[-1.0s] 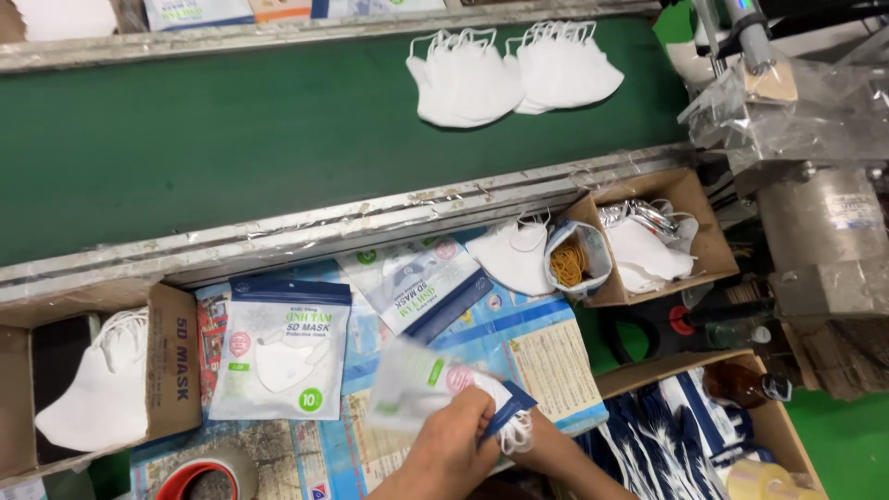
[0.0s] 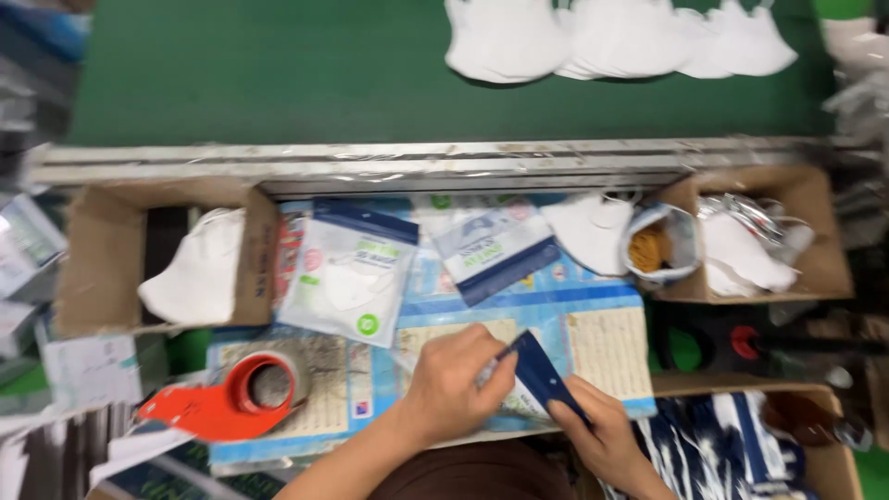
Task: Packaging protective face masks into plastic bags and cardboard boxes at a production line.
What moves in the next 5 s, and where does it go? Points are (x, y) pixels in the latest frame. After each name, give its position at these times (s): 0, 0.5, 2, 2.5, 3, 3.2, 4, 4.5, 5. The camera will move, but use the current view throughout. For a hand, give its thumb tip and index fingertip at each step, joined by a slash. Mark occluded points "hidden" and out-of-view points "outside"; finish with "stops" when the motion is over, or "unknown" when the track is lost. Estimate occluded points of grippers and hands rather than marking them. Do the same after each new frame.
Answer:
plastic mask bag with blue top: (500, 382) (440, 321) (341, 268) stops
plastic mask bag with blue top: (489, 247) (489, 247) (489, 247) (489, 247) (489, 247) (492, 229) (491, 242) (510, 259) (513, 351)
stack of white face masks: (506, 37) (506, 37) (503, 350) (505, 396) (534, 383) (580, 302) (569, 275) (607, 337) (558, 355)
left hand: (521, 370)/(512, 370) (427, 288)/(391, 264) (428, 370)/(477, 340) (489, 388)/(497, 350) (504, 352)/(517, 333) (495, 260)/(501, 245) (513, 290)/(512, 284) (542, 329)/(534, 317) (563, 390)/(566, 368)
right hand: (548, 406)/(545, 395) (509, 307)/(503, 295) (524, 380)/(526, 340) (510, 378)/(506, 345) (532, 370)/(523, 340) (554, 312)/(549, 297) (534, 292)/(534, 275) (540, 346)/(543, 323) (542, 369)/(547, 358)

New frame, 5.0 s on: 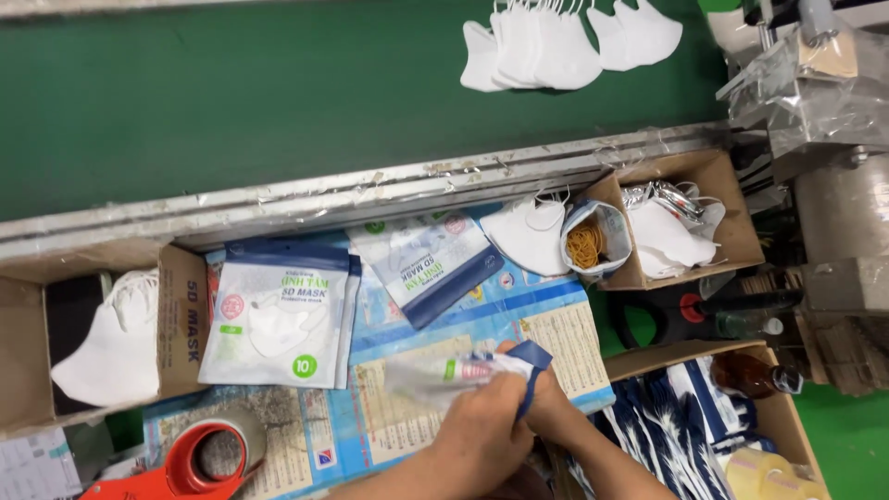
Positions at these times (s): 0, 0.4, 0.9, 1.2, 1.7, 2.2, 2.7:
plastic mask bag with blue top: (465, 378) (480, 411) (464, 415) (452, 423) (410, 394) (279, 318) (253, 312)
stack of white face masks: (531, 50) (531, 50) (531, 50) (531, 50) (531, 50) (536, 46) (402, 243)
left hand: (517, 411)/(516, 388) (493, 406)/(492, 383) (460, 380)/(456, 369) (459, 403)/(449, 394) (398, 360)/(370, 317) (274, 307)/(235, 277) (390, 309)/(364, 262)
right hand: (500, 387)/(502, 376) (517, 402)/(507, 379) (532, 414)/(529, 407) (504, 420)/(505, 411) (478, 378)/(476, 381) (475, 94)/(514, 21) (475, 261)/(467, 222)

